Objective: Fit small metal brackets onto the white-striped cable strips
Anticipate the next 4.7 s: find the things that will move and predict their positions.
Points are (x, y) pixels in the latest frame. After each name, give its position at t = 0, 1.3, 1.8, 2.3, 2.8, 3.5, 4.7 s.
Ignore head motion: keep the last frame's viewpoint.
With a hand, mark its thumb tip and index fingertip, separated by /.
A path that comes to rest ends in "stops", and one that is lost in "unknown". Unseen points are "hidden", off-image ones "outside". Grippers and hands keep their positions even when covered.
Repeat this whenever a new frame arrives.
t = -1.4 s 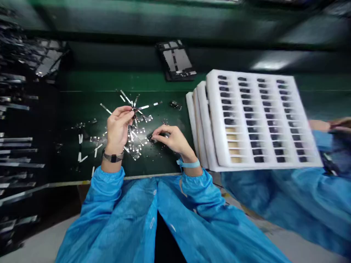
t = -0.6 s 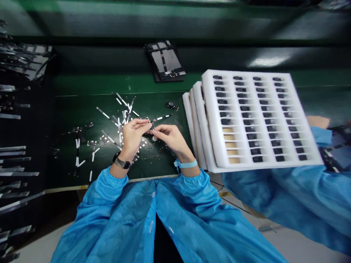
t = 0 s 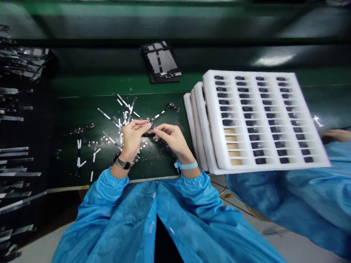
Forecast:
white-striped flex cable strip: (157, 116) (157, 116) (157, 118) (157, 115) (133, 93) (93, 58) (93, 58)
white-striped flex cable strip: (93, 163) (93, 163) (93, 163) (93, 163) hidden hidden (75, 155)
left hand: (153, 123)/(147, 122) (153, 124)/(148, 124) (154, 126)/(149, 125) (150, 121)/(145, 115) (134, 61)/(137, 63) (132, 94)/(130, 89) (98, 149)/(97, 144)
right hand: (153, 130)/(153, 134) (152, 131)/(153, 134) (153, 131)/(154, 134) (154, 129)/(153, 128) (169, 119)/(164, 120) (168, 106)/(166, 104) (169, 104)/(171, 104)

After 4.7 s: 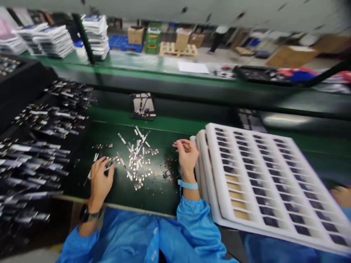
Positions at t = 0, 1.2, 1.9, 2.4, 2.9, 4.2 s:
white-striped flex cable strip: (93, 165) (93, 181) (121, 143) (132, 128) (130, 156) (149, 164)
left hand: (111, 166)/(111, 161) (97, 154)/(99, 157) (113, 133)/(118, 139) (134, 141)/(128, 137) (136, 140)/(135, 136) (155, 153)/(156, 152)

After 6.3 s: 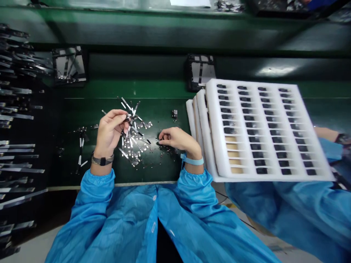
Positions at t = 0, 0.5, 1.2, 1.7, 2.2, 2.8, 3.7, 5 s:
white-striped flex cable strip: (138, 131) (137, 134) (138, 115) (142, 108) (149, 113) (149, 113) stops
left hand: (128, 116)/(126, 114) (125, 115)/(124, 113) (119, 111)/(113, 104) (136, 117)/(132, 115) (145, 122)/(142, 120) (145, 122)/(142, 120) (145, 123)/(142, 120) (147, 124)/(143, 122)
right hand: (159, 141)/(161, 141) (158, 144)/(158, 144) (160, 122)/(158, 121) (147, 126)/(146, 126) (145, 129)/(146, 133) stops

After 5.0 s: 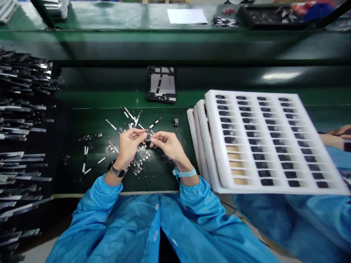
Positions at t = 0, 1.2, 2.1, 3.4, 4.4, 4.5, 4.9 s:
white-striped flex cable strip: (152, 126) hidden (131, 90) stops
white-striped flex cable strip: (100, 161) hidden (95, 168) (104, 162) (137, 155) stops
left hand: (149, 134)/(146, 132) (152, 96)/(153, 97) (95, 167)/(96, 163) (110, 143)/(104, 137) (149, 135)/(146, 132) (149, 135)/(147, 132) (151, 136)/(149, 133)
right hand: (148, 139)/(150, 141) (171, 123)/(174, 120) (172, 125)/(176, 126) (155, 133)/(156, 133) (151, 138)/(149, 140) stops

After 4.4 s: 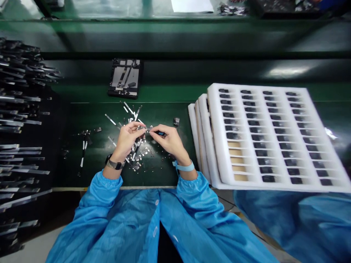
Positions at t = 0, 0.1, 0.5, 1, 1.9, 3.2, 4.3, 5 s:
white-striped flex cable strip: (136, 150) (136, 150) (138, 151) (140, 151) (141, 153) (129, 133) (151, 121) (148, 121)
left hand: (148, 130)/(145, 127) (148, 130)/(146, 127) (150, 131)/(148, 128) (150, 131)/(148, 129) (151, 134)/(147, 130) (113, 114)/(110, 117) (144, 129)/(140, 123) (147, 130)/(142, 127)
right hand: (150, 133)/(148, 135) (149, 133)/(148, 135) (149, 133)/(148, 136) (148, 134)/(150, 137) (147, 137)/(150, 137) (146, 168)/(145, 173) (144, 137)/(146, 138) (146, 136)/(148, 138)

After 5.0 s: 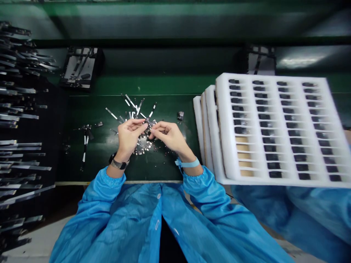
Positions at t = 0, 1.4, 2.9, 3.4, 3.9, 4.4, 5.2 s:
white-striped flex cable strip: (151, 115) (152, 116) (260, 35) (224, 70) stops
left hand: (150, 125)/(145, 121) (150, 127)/(146, 123) (278, 23)/(282, 26) (237, 45)/(238, 40) (112, 127)/(109, 122) (123, 155)/(121, 150) (147, 147)/(147, 145)
right hand: (149, 131)/(151, 133) (149, 131)/(151, 133) (160, 119)/(159, 122) (168, 120)/(168, 117) (177, 118)/(182, 113) (176, 117)/(180, 114) (167, 122)/(165, 119)

